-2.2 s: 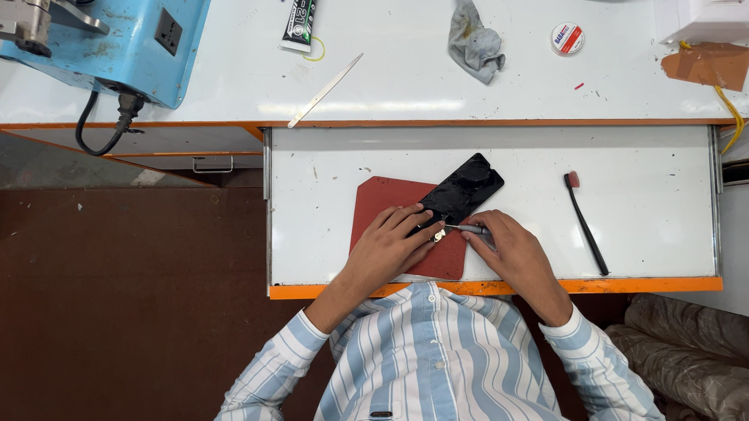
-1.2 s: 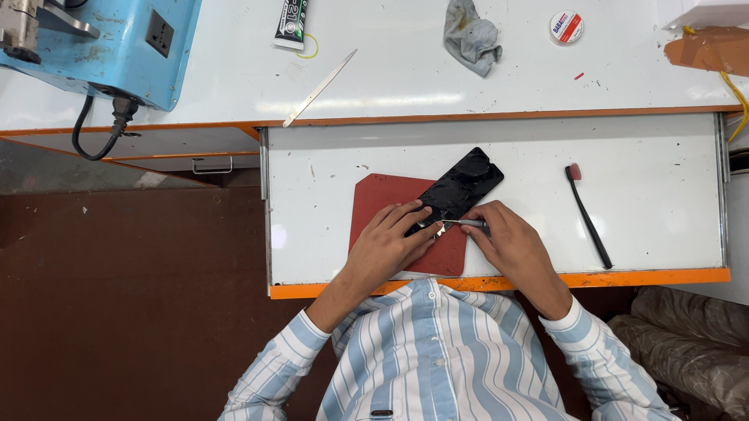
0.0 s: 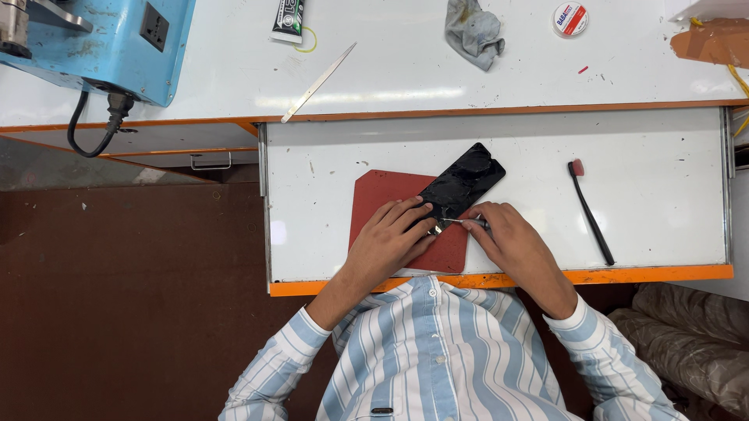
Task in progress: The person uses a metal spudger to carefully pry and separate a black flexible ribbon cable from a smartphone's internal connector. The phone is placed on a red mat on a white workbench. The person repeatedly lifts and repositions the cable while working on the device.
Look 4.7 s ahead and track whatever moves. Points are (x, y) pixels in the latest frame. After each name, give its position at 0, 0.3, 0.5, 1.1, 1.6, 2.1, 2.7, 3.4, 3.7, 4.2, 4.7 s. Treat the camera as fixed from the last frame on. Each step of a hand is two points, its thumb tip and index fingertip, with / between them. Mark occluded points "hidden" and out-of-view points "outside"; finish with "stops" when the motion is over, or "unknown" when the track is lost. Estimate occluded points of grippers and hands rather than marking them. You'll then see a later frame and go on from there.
black phone screen with ribbon cable: (459, 185) (459, 184) (459, 184) (459, 184) (457, 185) (458, 185) (457, 186) (448, 204) (446, 203) (458, 208) (459, 207)
left hand: (432, 240)/(431, 223) (432, 240)/(431, 223) (431, 240)/(431, 223) (434, 242)/(443, 219) (446, 246)/(454, 211) (454, 244)/(456, 210) (439, 231)/(429, 185) (409, 195)/(431, 172) (436, 239)/(445, 211) (449, 227)/(463, 204) (458, 233)/(472, 201)
right hand: (464, 227)/(471, 215) (466, 227)/(469, 212) (466, 228)/(470, 212) (465, 230)/(466, 216) (467, 224)/(472, 211) (471, 219)/(480, 206) (469, 222)/(474, 208) (461, 226)/(463, 211) (461, 225)/(463, 207) (475, 226)/(481, 209) (485, 218)/(484, 208)

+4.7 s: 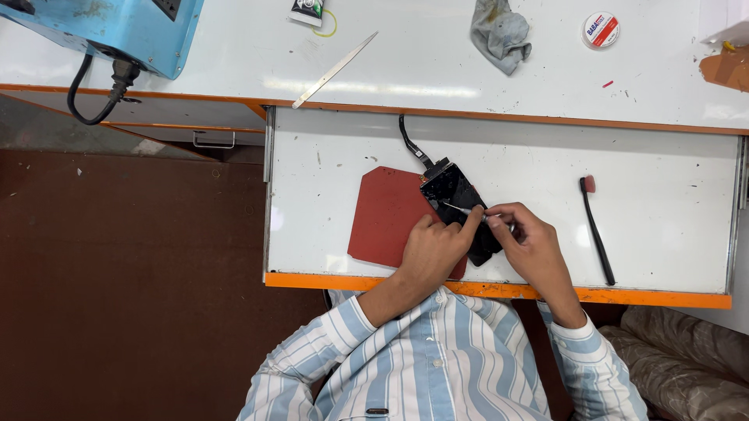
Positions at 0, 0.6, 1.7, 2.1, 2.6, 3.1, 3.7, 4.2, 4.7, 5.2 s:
black phone screen with ribbon cable: (462, 210) (463, 210) (464, 210) (464, 209) (465, 210) (469, 212) (463, 208) (423, 216) (428, 216) (429, 215)
metal spudger with grey handle: (476, 213) (479, 210) (484, 204) (484, 202) (484, 199) (484, 173) (477, 185) (455, 195) (458, 194) (459, 188)
left hand: (459, 236)/(476, 205) (462, 229)/(478, 200) (470, 224)/(479, 191) (479, 219)/(477, 192) (481, 219)/(478, 187) (463, 206)/(468, 176) (496, 256)/(497, 237) (431, 274)/(434, 262) (447, 221)/(458, 180) (449, 214)/(454, 179)
right hand: (488, 224)/(487, 213) (497, 216)/(496, 213) (496, 212)/(493, 200) (494, 209)/(493, 200) (496, 197)/(492, 192) (488, 173)/(482, 161) (484, 180)/(480, 172) (463, 202)/(464, 189) (469, 200)/(471, 185) (470, 188)/(470, 182)

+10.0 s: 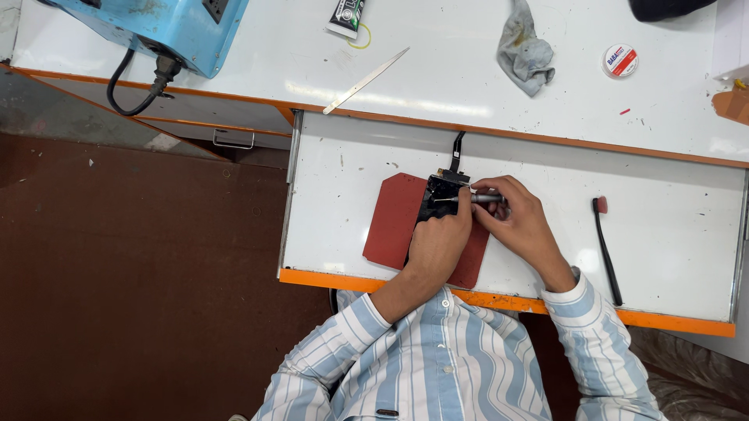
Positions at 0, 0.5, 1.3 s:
metal spudger with grey handle: (472, 198) (467, 201) (514, 179)
left hand: (458, 220)/(459, 191) (460, 224)/(464, 217) (427, 216)/(453, 172)
right hand: (477, 207)/(475, 190) (471, 212)/(463, 193) (504, 185)/(514, 174)

